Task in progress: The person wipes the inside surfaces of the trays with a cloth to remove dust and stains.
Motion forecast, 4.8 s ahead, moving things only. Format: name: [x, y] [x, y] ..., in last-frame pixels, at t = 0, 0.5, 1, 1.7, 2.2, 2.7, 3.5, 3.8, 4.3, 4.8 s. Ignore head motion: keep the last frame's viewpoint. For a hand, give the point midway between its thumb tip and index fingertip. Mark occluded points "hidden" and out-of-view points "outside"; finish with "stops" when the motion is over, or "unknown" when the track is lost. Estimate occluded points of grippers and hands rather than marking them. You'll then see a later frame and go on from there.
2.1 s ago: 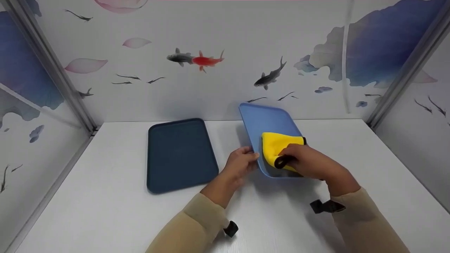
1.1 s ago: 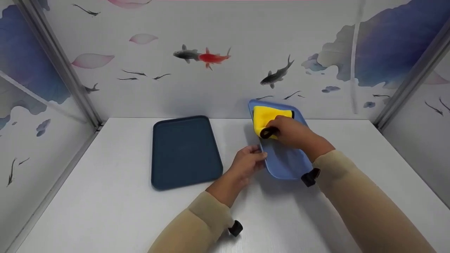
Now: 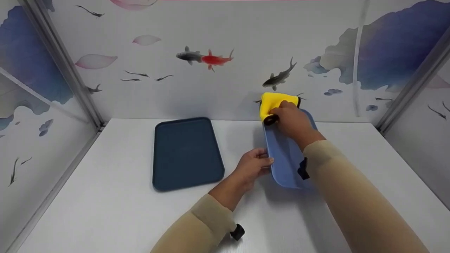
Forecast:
yellow cloth with black trim: [278, 107] [281, 105] [297, 107] [304, 110] [302, 114] [301, 119] [303, 131] [304, 137] [307, 146] [306, 152]
right hand: [276, 118] [279, 115] [296, 117] [306, 123] [305, 127] [303, 132] [305, 145] [306, 152] [311, 162] [311, 168]

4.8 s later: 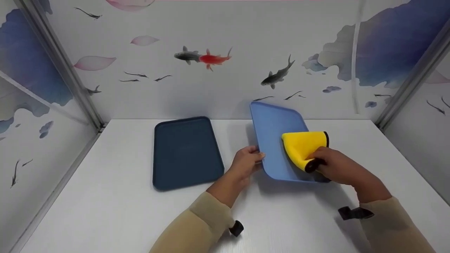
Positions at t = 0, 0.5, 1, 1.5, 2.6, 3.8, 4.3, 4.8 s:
yellow cloth with black trim: [305, 150] [302, 155] [294, 157] [285, 159] [303, 159] hidden hidden [344, 133]
right hand: [311, 165] [306, 169] [297, 173] [290, 176] [317, 170] unknown

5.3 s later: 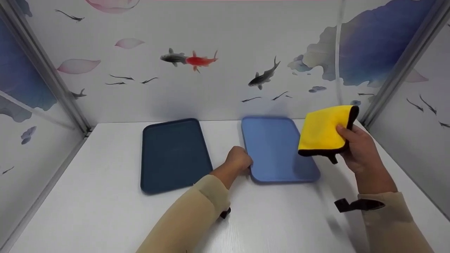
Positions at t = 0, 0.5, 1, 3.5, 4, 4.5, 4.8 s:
yellow cloth with black trim: [327, 131] [326, 131] [324, 131] [317, 135] stops
left hand: [250, 164] [249, 162] [244, 155] [145, 155] [146, 160] stops
right hand: [338, 124] [338, 124] [336, 125] [328, 129] unknown

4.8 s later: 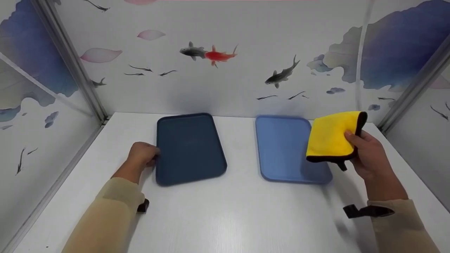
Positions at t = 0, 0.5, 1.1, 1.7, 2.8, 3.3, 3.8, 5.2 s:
dark teal tray: [190, 148] [193, 148] [198, 145] [208, 140] [262, 144] stops
yellow cloth with black trim: [335, 137] [335, 137] [334, 137] [336, 137] [333, 137] [329, 137] [304, 145] [275, 161]
left hand: [162, 153] [168, 151] [175, 148] [184, 143] [235, 145] [236, 148] [237, 148] [240, 146]
right hand: [347, 130] [347, 131] [347, 130] [348, 130] [346, 130] [339, 130] [309, 142] [277, 181]

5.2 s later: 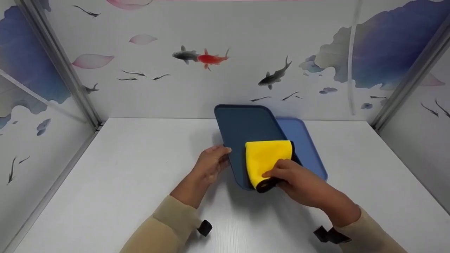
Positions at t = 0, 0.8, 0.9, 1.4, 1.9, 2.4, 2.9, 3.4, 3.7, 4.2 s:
yellow cloth with black trim: [269, 162] [258, 161] [258, 159] [256, 143] [249, 132] [244, 124] [242, 113] [245, 107] [251, 105] [264, 107]
left hand: [234, 148] [237, 150] [237, 150] [239, 151] stops
right hand: [272, 182] [257, 179] [257, 176] [255, 158] [249, 146] [239, 137] [235, 124] [238, 117] [245, 116] [261, 119]

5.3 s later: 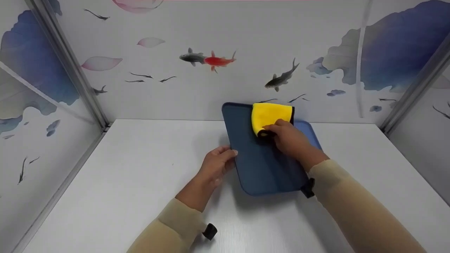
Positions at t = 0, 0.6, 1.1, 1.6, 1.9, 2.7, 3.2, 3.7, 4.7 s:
dark teal tray: [264, 149] [261, 148] [258, 147] stops
yellow cloth with black trim: [271, 119] [273, 135] [275, 143] [274, 149] [273, 154] [263, 160] [252, 160] [254, 163] [260, 136]
left hand: [241, 150] [238, 149] [235, 148] stops
right hand: [271, 133] [274, 149] [276, 158] [278, 164] [280, 167] [266, 172] [254, 177] [260, 181] [259, 148]

